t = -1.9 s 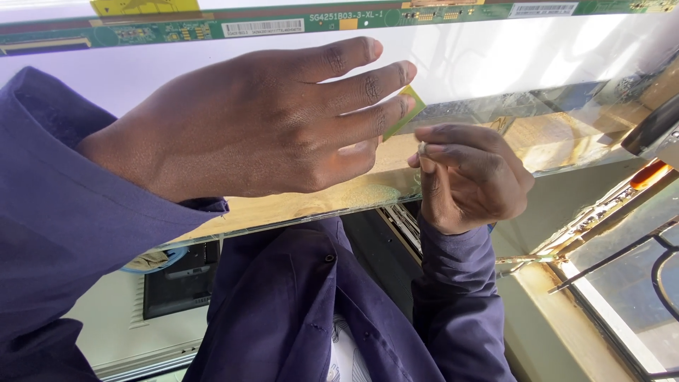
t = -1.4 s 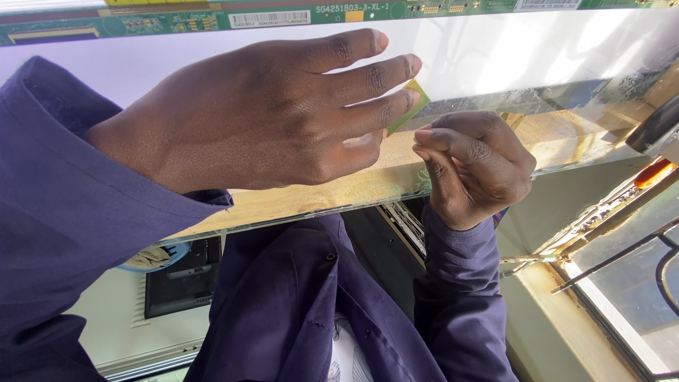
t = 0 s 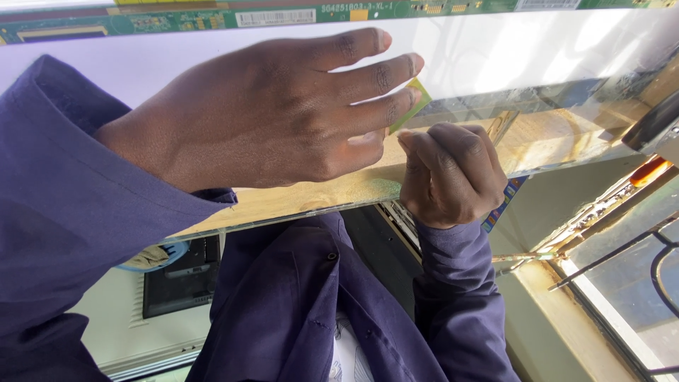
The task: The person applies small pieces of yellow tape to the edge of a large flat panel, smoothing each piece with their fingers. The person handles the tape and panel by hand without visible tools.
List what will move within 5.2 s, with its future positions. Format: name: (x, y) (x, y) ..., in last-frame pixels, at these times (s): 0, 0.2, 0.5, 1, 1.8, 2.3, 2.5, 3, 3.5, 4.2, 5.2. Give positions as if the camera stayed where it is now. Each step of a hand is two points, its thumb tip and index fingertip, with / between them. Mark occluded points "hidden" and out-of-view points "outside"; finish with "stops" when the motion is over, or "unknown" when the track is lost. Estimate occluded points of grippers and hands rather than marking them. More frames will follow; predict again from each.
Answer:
tiny white cotton wad: hidden hidden hidden hidden hidden (417, 119) (433, 116) (423, 124) (421, 115) (442, 107) (456, 98)
left hand: (348, 115)/(347, 124) (349, 116)/(342, 127) (349, 115)/(348, 125) (355, 117)/(349, 126) (337, 115)/(368, 120) (346, 113)/(379, 114) (337, 109)/(394, 113) (342, 111)/(406, 108) (336, 116)/(406, 107) (331, 112)/(406, 106) (338, 128)/(425, 117)
right hand: (415, 132)/(410, 136) (415, 127)/(407, 135) (409, 122)/(401, 134) (411, 122)/(407, 133) (422, 114)/(416, 125) (436, 119)/(423, 123) (447, 117)/(440, 122) (435, 122)/(429, 133) (434, 113)/(426, 117) (455, 105)/(448, 115) (470, 98)/(464, 102)

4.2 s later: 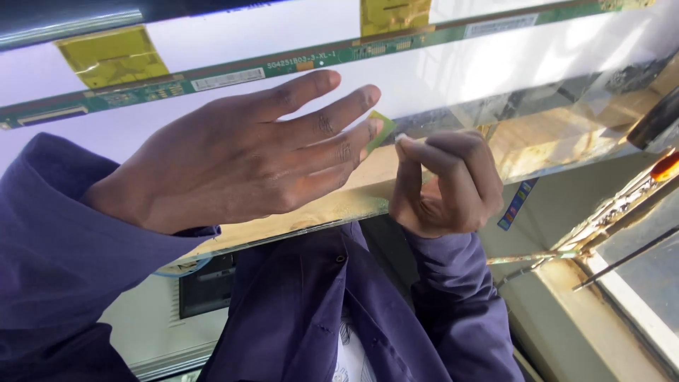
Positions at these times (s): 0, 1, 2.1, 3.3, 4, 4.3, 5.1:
tiny white cotton wad: (400, 137) (414, 126) (423, 127) (393, 149) (390, 152) (366, 161) (370, 163)
left hand: (297, 145)/(366, 137) (307, 159)/(384, 147) (320, 142)/(366, 140) (323, 153)/(373, 143) (305, 155)/(377, 162) (314, 158)/(360, 152) (323, 153)/(346, 152)
right hand: (413, 134)/(405, 145) (429, 125)/(420, 131) (434, 128)/(431, 135) (410, 148)/(397, 156) (406, 149)/(396, 162) (384, 159)/(373, 164) (385, 160)/(376, 166)

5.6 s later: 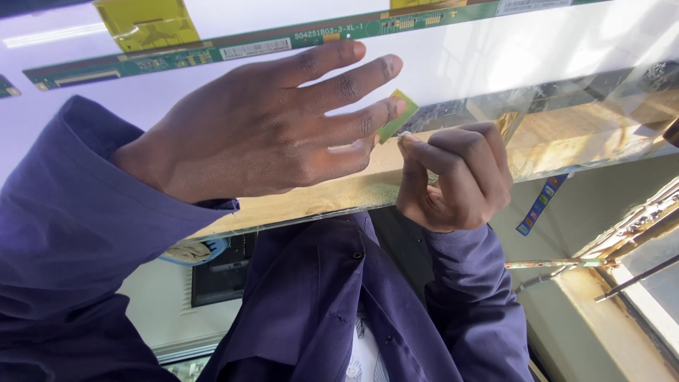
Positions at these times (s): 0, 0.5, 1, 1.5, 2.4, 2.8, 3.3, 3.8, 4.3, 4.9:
tiny white cotton wad: (403, 136) (412, 130) (409, 129) (390, 137) (393, 145) (401, 134) (401, 130) (395, 138) (383, 143) (409, 132)
left hand: (336, 132)/(362, 133) (342, 133)/(373, 130) (329, 133)/(390, 124) (340, 143)/(396, 124) (334, 137)/(383, 128) (343, 139)/(383, 131) (351, 135)/(381, 124) (343, 134)/(383, 129) (332, 140)/(389, 137) (339, 139)/(390, 123)
right hand: (422, 134)/(408, 144) (431, 129)/(415, 139) (420, 126)/(412, 134) (410, 131)/(398, 145) (408, 138)/(396, 151) (408, 131)/(407, 142) (409, 127)/(408, 138) (404, 131)/(403, 149) (394, 137)/(390, 148) (423, 129)/(413, 141)

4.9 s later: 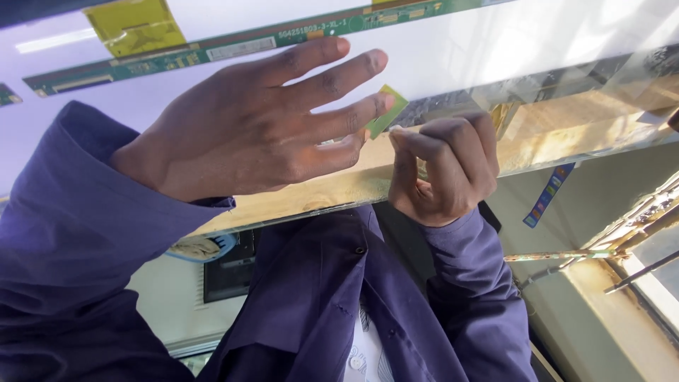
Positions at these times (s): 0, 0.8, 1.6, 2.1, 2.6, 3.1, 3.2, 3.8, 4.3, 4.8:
tiny white cotton wad: (394, 128) (406, 120) (425, 110) (424, 106) (423, 115) (403, 123) (399, 127) (379, 141) (379, 141) (394, 127)
right hand: (407, 125)/(398, 136) (420, 121)/(410, 128) (437, 110)/(427, 118) (441, 108)/(425, 115) (437, 118)/(424, 125) (420, 126)/(406, 132) (418, 126)/(402, 132) (394, 134)/(385, 148) (391, 136)/(384, 149) (405, 123)/(400, 134)

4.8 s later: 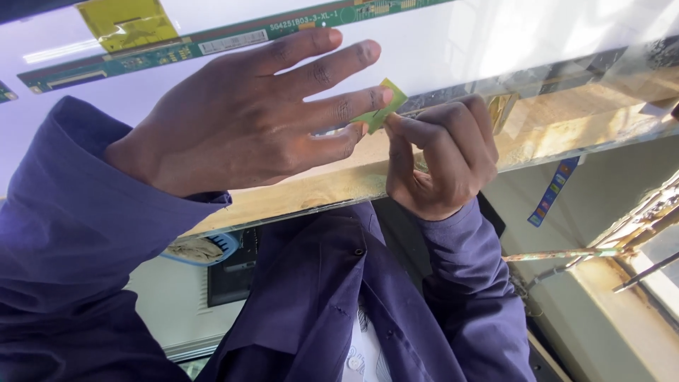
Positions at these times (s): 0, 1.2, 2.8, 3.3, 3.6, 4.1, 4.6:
yellow-green film piece: (381, 105) (348, 91) stops
yellow-green film piece: (501, 110) (501, 110) hidden hidden hidden (440, 109) (434, 107)
tiny white cotton wad: (388, 117) (530, 166) hidden hidden hidden (459, 157) (416, 135)
left hand: (324, 130)/(376, 112) (341, 164)/(351, 113) (493, 142)/(486, 164) (484, 120)/(479, 135) (480, 141)/(485, 154) (379, 122)/(429, 132) (369, 117)/(414, 111)
right hand: (400, 113)/(395, 124) (539, 168)/(534, 173) unknown

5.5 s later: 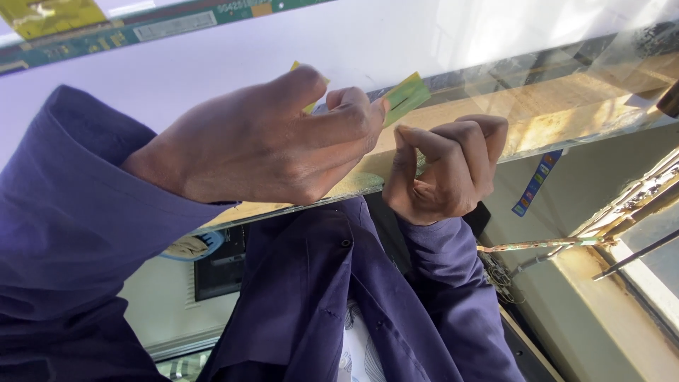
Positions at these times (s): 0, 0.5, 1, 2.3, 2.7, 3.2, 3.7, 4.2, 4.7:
tiny white cotton wad: (399, 126) (401, 126) (393, 131) (396, 120) (411, 117) (421, 110) (423, 107) (422, 107) (403, 127)
left hand: (349, 109)/(365, 100) (353, 117)/(344, 111) (355, 124)/(356, 109) (335, 126)/(382, 124) (346, 115)/(373, 115) (341, 120)/(378, 120) (348, 116)/(380, 119) (342, 113)/(381, 116) (343, 121)/(384, 121)
right hand: (410, 129)/(405, 134) (407, 130)/(410, 133) (401, 129)/(398, 134) (408, 121)/(406, 130) (418, 121)/(413, 129) (426, 113)/(418, 122) (429, 110)/(423, 119) (426, 111)/(421, 119) (405, 130)/(404, 136)

